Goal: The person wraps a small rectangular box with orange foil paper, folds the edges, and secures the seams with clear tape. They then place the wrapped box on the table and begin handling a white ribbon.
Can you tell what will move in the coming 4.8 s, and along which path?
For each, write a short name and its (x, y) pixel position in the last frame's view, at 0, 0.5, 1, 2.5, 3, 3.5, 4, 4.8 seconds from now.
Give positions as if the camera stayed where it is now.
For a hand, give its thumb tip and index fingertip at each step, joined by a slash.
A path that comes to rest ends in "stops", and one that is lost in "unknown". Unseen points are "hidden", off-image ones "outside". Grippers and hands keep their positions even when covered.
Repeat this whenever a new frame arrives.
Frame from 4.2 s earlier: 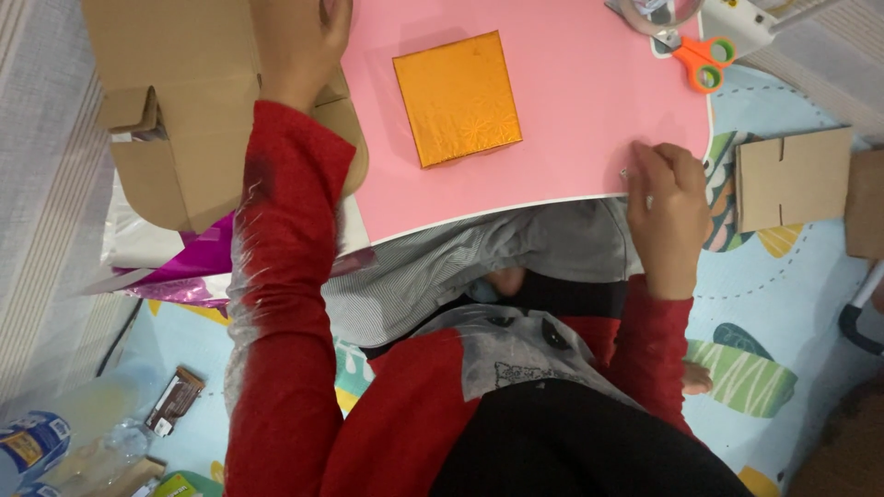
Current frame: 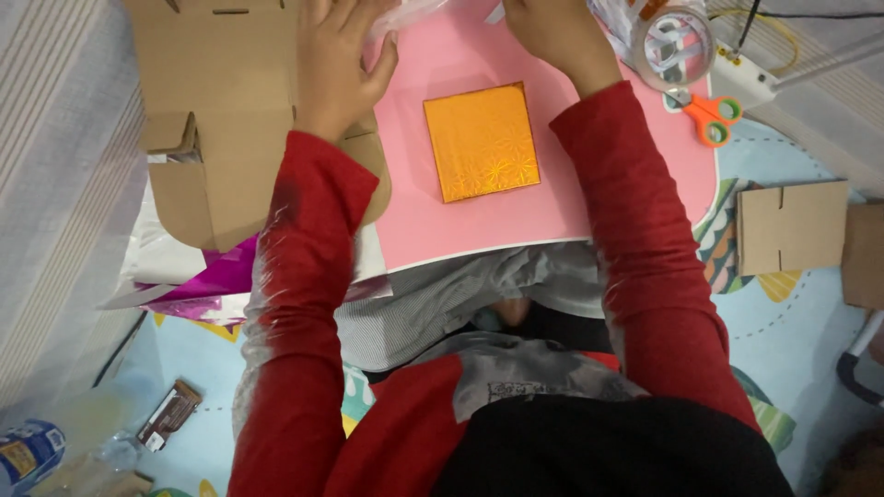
white ribbon: hidden hidden hidden (455, 65) (433, 48) (428, 43) (451, 94) (470, 48)
left hand: (389, 31)/(395, 0) (391, 33)/(394, 3) (400, 32)/outside (432, 59)/(435, 52) (364, 22)/(385, 24) (355, 21)/(372, 17) (443, 69)/(462, 55) (416, 47)/(416, 58)

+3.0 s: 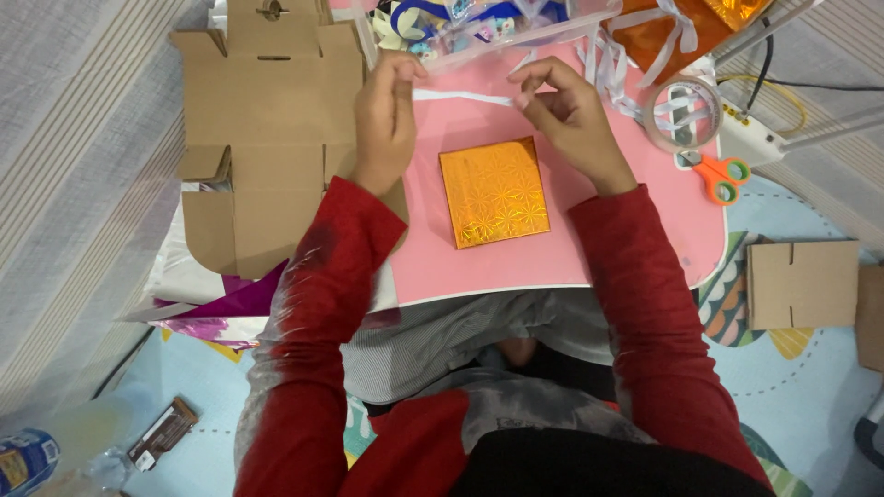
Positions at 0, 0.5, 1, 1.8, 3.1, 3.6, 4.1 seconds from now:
white ribbon: (464, 97) (460, 93) (478, 137) (498, 99) (493, 127) (491, 100) (523, 65)
left hand: (405, 72)/(422, 74) (397, 71)/(412, 68) (472, 115)/(490, 103) (450, 96)/(449, 104) (465, 124)/(464, 140) (446, 75)/(455, 95) (482, 58)/(482, 82)
right hand: (519, 100)/(513, 84) (505, 111)/(501, 117) (488, 136)/(473, 138) (553, 82)/(546, 105) (518, 114)/(520, 133) (536, 90)/(534, 114) (567, 53)/(560, 77)

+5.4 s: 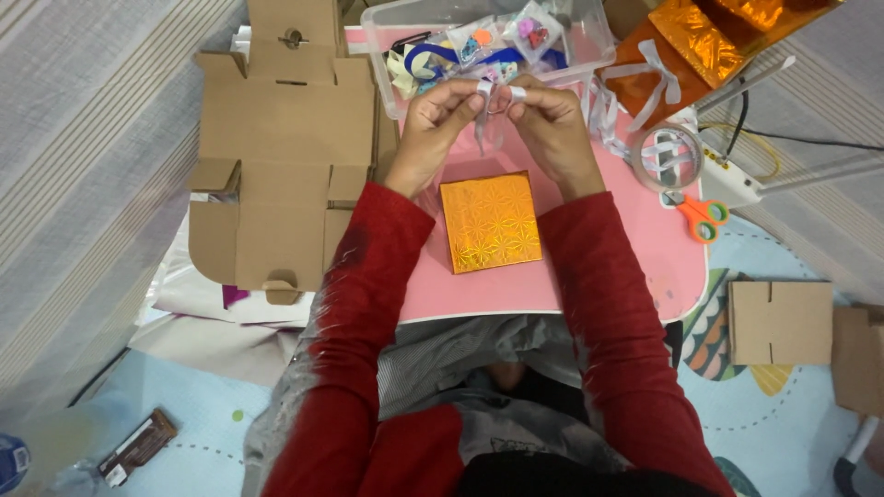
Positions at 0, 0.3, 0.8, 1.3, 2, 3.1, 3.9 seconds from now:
left hand: (483, 103)/(487, 88) (485, 104)/(481, 90) (485, 105)/(486, 100) (484, 100)/(483, 95) (492, 106)/(488, 97) (499, 113)/(496, 102) (490, 102)/(491, 98)
right hand: (509, 109)/(501, 94) (504, 112)/(509, 104) (502, 102)/(502, 100) (495, 104)/(507, 95) (489, 107)/(506, 92) (494, 103)/(490, 92) (502, 96)/(505, 93)

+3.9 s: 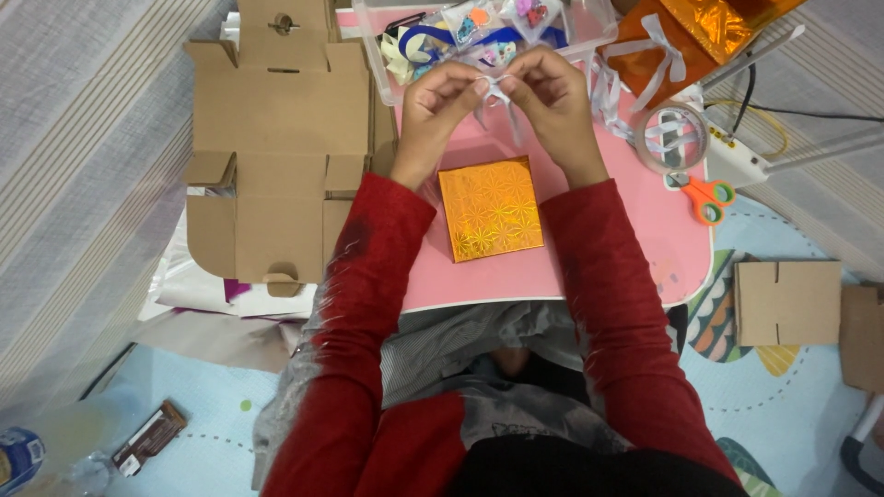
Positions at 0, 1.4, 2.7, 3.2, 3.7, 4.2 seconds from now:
white ribbon: (493, 88) (488, 92) (499, 98) (509, 90) (492, 114) (496, 110)
left hand: (487, 86)/(488, 82) (482, 78)/(482, 76) (494, 85)/(493, 79) (503, 97)/(503, 89) (498, 99)/(503, 88) (492, 92)/(499, 90)
right hand: (500, 80)/(503, 77) (486, 96)/(492, 92) (493, 103)/(502, 84) (500, 96)/(493, 75) (495, 97)/(486, 94) (501, 104)/(499, 93)

